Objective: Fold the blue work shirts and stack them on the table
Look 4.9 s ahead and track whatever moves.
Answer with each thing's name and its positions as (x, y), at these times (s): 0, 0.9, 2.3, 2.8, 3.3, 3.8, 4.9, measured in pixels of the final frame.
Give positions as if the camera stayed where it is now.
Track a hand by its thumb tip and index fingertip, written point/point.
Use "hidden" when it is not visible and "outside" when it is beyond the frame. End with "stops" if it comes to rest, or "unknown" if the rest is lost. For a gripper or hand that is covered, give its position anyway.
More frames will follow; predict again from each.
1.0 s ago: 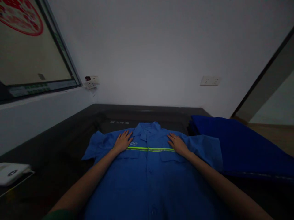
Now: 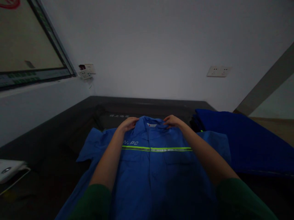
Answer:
left hand: (141, 119)/(140, 120) (141, 125)/(139, 126) (145, 124)/(143, 118) (153, 123)/(153, 123) (155, 127)/(156, 127) (136, 123)/(139, 123) (135, 121)/(140, 117)
right hand: (161, 125)/(163, 123) (169, 129)/(166, 128) (172, 135)/(169, 124) (161, 133)/(160, 123) (164, 126)/(162, 121) (166, 123)/(164, 123) (164, 121)/(159, 121)

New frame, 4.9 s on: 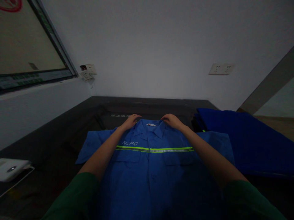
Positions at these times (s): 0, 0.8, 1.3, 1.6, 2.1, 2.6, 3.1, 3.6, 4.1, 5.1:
left hand: (136, 121)/(141, 118) (150, 132)/(150, 129) (143, 128)/(146, 128) (135, 122)/(136, 123) (136, 119)/(133, 118) (119, 130)/(118, 130) (108, 131)/(106, 129) (135, 124)/(137, 119) (140, 125)/(140, 120) (161, 140)/(159, 131)
right hand: (165, 121)/(160, 121) (158, 131)/(154, 130) (170, 125)/(165, 126) (164, 121)/(165, 122) (162, 117)/(160, 116) (138, 123)/(138, 121) (138, 122)/(135, 120) (161, 119)/(156, 119) (159, 124)/(157, 125) (172, 128)/(172, 126)

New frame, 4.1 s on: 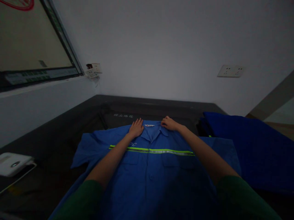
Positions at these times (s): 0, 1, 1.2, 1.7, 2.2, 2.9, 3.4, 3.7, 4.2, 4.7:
blue work shirt with reflective stripe: (148, 181) (149, 182) (149, 182) (148, 181) (149, 181) (151, 175) (151, 171) (151, 167) (152, 167) (155, 170)
left hand: (143, 126)/(143, 121) (164, 143)/(162, 133) (165, 144)/(163, 132) (166, 142)/(164, 134) (141, 132)/(141, 124) (133, 123)/(136, 120) (135, 121)/(135, 121) (137, 118)/(137, 118) (120, 119)/(121, 116) (97, 137)/(96, 139)
right hand: (162, 126)/(161, 127) (176, 131)/(177, 129) (173, 129)/(171, 125) (163, 129)/(161, 123) (161, 133)/(161, 126) (172, 123)/(171, 120) (174, 125)/(174, 124) (175, 122)/(175, 121) (175, 119)/(174, 117) (132, 136)/(132, 130)

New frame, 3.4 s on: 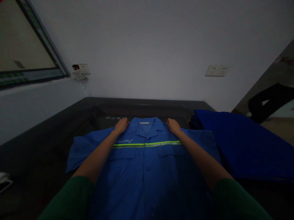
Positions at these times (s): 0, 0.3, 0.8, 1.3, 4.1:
blue work shirt with reflective stripe: (146, 173) (147, 169) (147, 169) (150, 171) (149, 181)
left hand: (128, 123)/(128, 123) (129, 120)/(130, 120) (112, 122)/(113, 119) (86, 143)/(85, 145) outside
right hand: (167, 124)/(167, 123) (168, 121)/(168, 120) (168, 118)/(167, 117) (125, 138)/(125, 133) outside

